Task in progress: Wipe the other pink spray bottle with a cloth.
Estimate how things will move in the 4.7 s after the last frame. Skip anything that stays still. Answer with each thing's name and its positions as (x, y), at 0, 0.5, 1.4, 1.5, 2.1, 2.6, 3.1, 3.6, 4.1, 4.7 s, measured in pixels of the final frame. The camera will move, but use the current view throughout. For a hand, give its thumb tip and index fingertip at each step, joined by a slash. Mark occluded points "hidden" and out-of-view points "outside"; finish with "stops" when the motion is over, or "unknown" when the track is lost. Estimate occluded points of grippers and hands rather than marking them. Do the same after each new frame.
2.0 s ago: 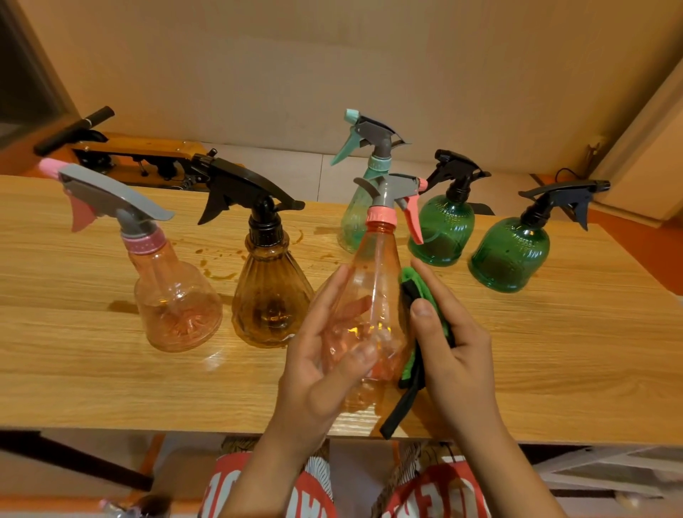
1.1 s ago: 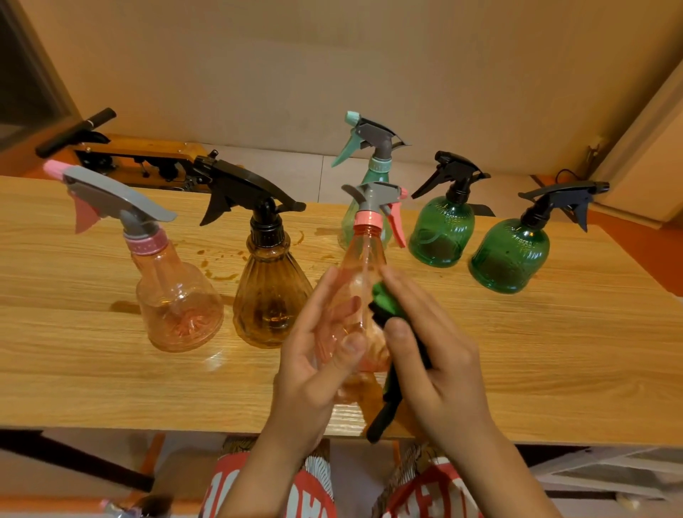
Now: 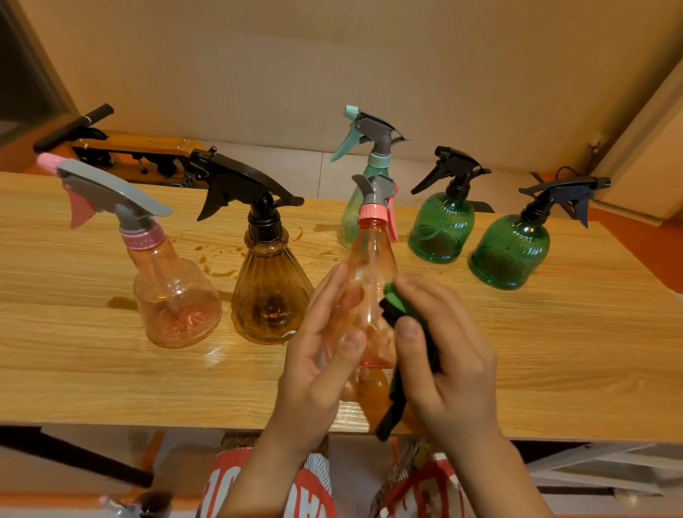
pink cone-shaped spray bottle: (368, 280) (369, 281) (392, 265) (381, 263) (375, 269) (390, 281) (390, 295) (389, 300) (391, 304) (385, 298)
green and black cloth: (402, 320) (401, 298) (431, 272) (416, 276) (421, 284) (444, 289) (447, 311) (451, 301) (442, 300) (417, 355)
left hand: (373, 325)/(346, 264) (371, 326)/(346, 263) (393, 310)/(372, 245) (386, 308)/(359, 245) (357, 296)/(355, 237) (387, 309)/(379, 241) (371, 315)/(371, 235) (378, 318)/(371, 238) (373, 313)/(374, 242) (362, 309)/(363, 235)
right hand: (407, 317)/(399, 281) (406, 294)/(397, 257) (438, 263)/(427, 231) (423, 271)/(412, 238) (432, 284)/(422, 244) (456, 280)/(452, 238) (455, 259)/(433, 235) (453, 301)/(453, 256) (445, 307)/(458, 261) (404, 370)/(419, 340)

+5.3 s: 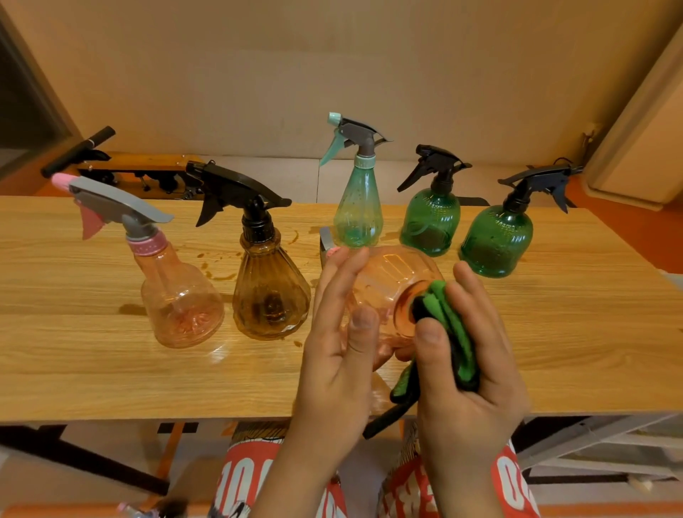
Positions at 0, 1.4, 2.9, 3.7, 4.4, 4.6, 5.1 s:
pink cone-shaped spray bottle: (379, 288) (395, 285) (377, 279) (402, 287) (409, 317) (406, 320) (397, 302)
green and black cloth: (448, 336) (456, 299) (405, 317) (465, 321) (467, 332) (464, 334) (456, 334)
left hand: (386, 308)/(375, 248) (418, 322)/(387, 242) (403, 318)/(367, 246) (409, 322)/(377, 248) (402, 306)/(394, 288) (400, 335)/(398, 300) (423, 350)/(403, 270)
right hand: (433, 323)/(444, 288) (449, 300)/(462, 255) (415, 320)/(411, 269) (475, 323)/(479, 281) (478, 305)/(465, 261) (457, 296)/(434, 269) (444, 301)/(424, 276)

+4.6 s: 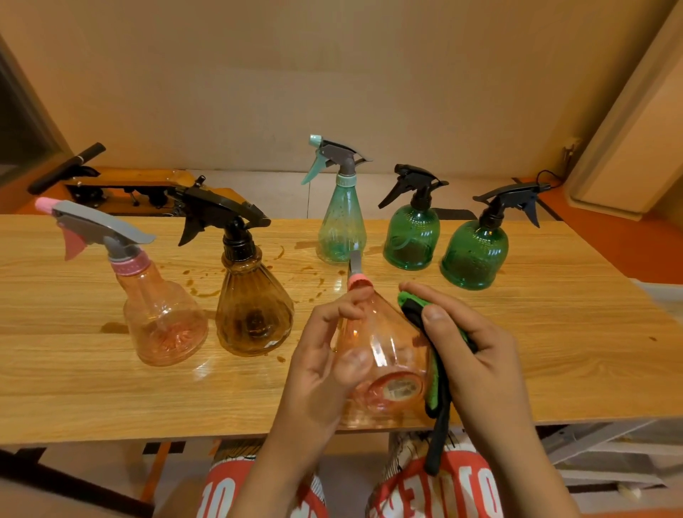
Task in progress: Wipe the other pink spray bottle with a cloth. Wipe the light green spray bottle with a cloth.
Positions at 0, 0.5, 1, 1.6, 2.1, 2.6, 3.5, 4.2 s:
pink cone-shaped spray bottle: (378, 335) (372, 317) (356, 297) (337, 278) (335, 286) stops
light green spray bottle: (344, 208) (344, 208) (344, 208) (344, 208) (344, 208) (344, 208) (344, 208) (358, 135)
green and black cloth: (434, 347) (428, 347) (417, 331) (388, 307) (390, 309) (446, 254) (420, 150) (432, 139)
left hand: (372, 350)/(372, 316) (395, 364)/(378, 286) (393, 360)/(352, 260) (345, 314)/(329, 247) (344, 330)/(327, 267) (349, 294)/(357, 165) (328, 165)/(352, 134) (327, 82)/(339, 54)
right hand: (428, 311)/(407, 285) (417, 315)/(398, 292) (385, 325)/(377, 290) (359, 309)/(359, 272) (359, 310)/(358, 277) (408, 255)/(404, 204) (379, 155)/(383, 117) (393, 138)/(390, 103)

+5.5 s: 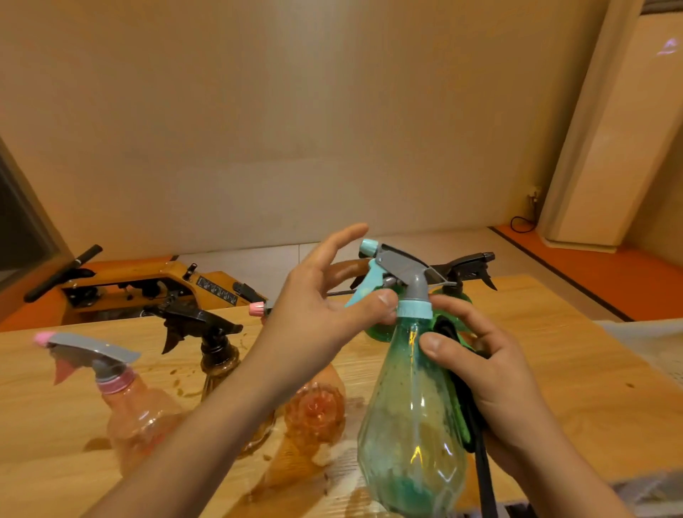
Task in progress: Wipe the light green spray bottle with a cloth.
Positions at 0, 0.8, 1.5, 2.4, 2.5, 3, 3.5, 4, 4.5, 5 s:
light green spray bottle: (412, 385) (366, 378) (350, 383) (364, 420) (365, 426) (360, 418) (356, 418) (362, 422) (358, 420) (357, 419)
green and black cloth: (459, 379) (416, 384) (419, 342) (407, 349) (412, 352) (407, 360) (404, 349) (397, 346) (397, 342) (424, 345)
left hand: (396, 294)/(373, 219) (391, 467)/(356, 366) (376, 500)/(336, 387) (387, 516)/(353, 403) (384, 515)/(353, 403) (377, 503)/(351, 403) (386, 499)/(347, 398) (380, 505)/(351, 406) (372, 502)/(348, 404) (368, 490)/(345, 399)
right hand: (420, 354)/(420, 302) (395, 341)/(399, 317) (409, 309)/(418, 279) (393, 346)/(395, 309) (402, 352)/(404, 312) (382, 373)/(388, 332) (384, 353)/(389, 322) (379, 341)/(377, 319) (381, 338)/(381, 316) (405, 339)/(411, 315)

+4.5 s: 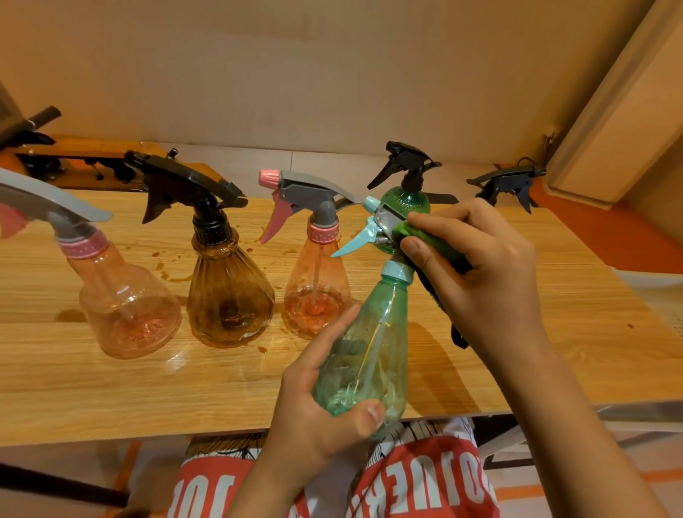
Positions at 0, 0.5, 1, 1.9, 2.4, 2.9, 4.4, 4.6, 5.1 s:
light green spray bottle: (377, 324) (376, 322) (372, 322) (376, 324) (407, 344) (402, 338) (411, 340) stops
green and black cloth: (432, 247) (465, 254) (434, 275) (443, 281) (483, 280) (464, 263) (426, 266) (435, 258) (430, 264)
left hand: (386, 403)/(365, 306) (382, 391)/(361, 302) (381, 387)/(361, 299) (377, 385)/(363, 300) (409, 411)/(394, 318) (404, 401)/(390, 313) (419, 403)/(395, 316) stops
right hand: (414, 240)/(417, 215) (445, 244)/(456, 218) (413, 270)/(419, 242) (423, 275)/(430, 248) (459, 274)/(465, 247) (440, 254)/(446, 231) (404, 260)/(404, 235) (415, 251)/(417, 227) (410, 261)/(408, 234)

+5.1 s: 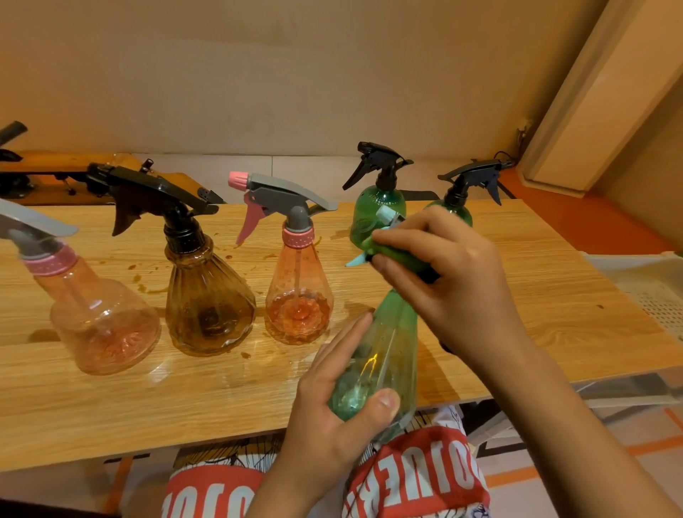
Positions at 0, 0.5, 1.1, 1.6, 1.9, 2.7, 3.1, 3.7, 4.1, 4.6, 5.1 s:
light green spray bottle: (388, 332) (387, 331) (382, 327) (389, 327) (387, 317) (380, 311) (385, 313) (398, 313) (400, 307) (388, 307) (390, 304)
green and black cloth: (402, 258) (455, 274) (429, 288) (442, 287) (446, 264) (434, 267) (443, 267) (473, 228) (473, 224) (444, 247) (434, 248)
left hand: (398, 392)/(373, 309) (391, 387)/(370, 312) (395, 386)/(379, 307) (395, 413)/(379, 320) (405, 393)/(376, 288) (401, 382)/(371, 285) (416, 385)/(377, 284) (410, 377)/(392, 294) (409, 355)/(393, 279) (404, 355)/(383, 282) (402, 354)/(386, 283)
right hand: (382, 256)/(380, 231) (434, 268)/(435, 245) (407, 283)/(410, 259) (418, 279)/(425, 253) (423, 253)/(427, 232) (413, 256)/(416, 233) (423, 254)/(426, 234) (448, 217)/(448, 194) (445, 220)/(442, 195) (421, 247)/(421, 216) (417, 247)/(413, 214)

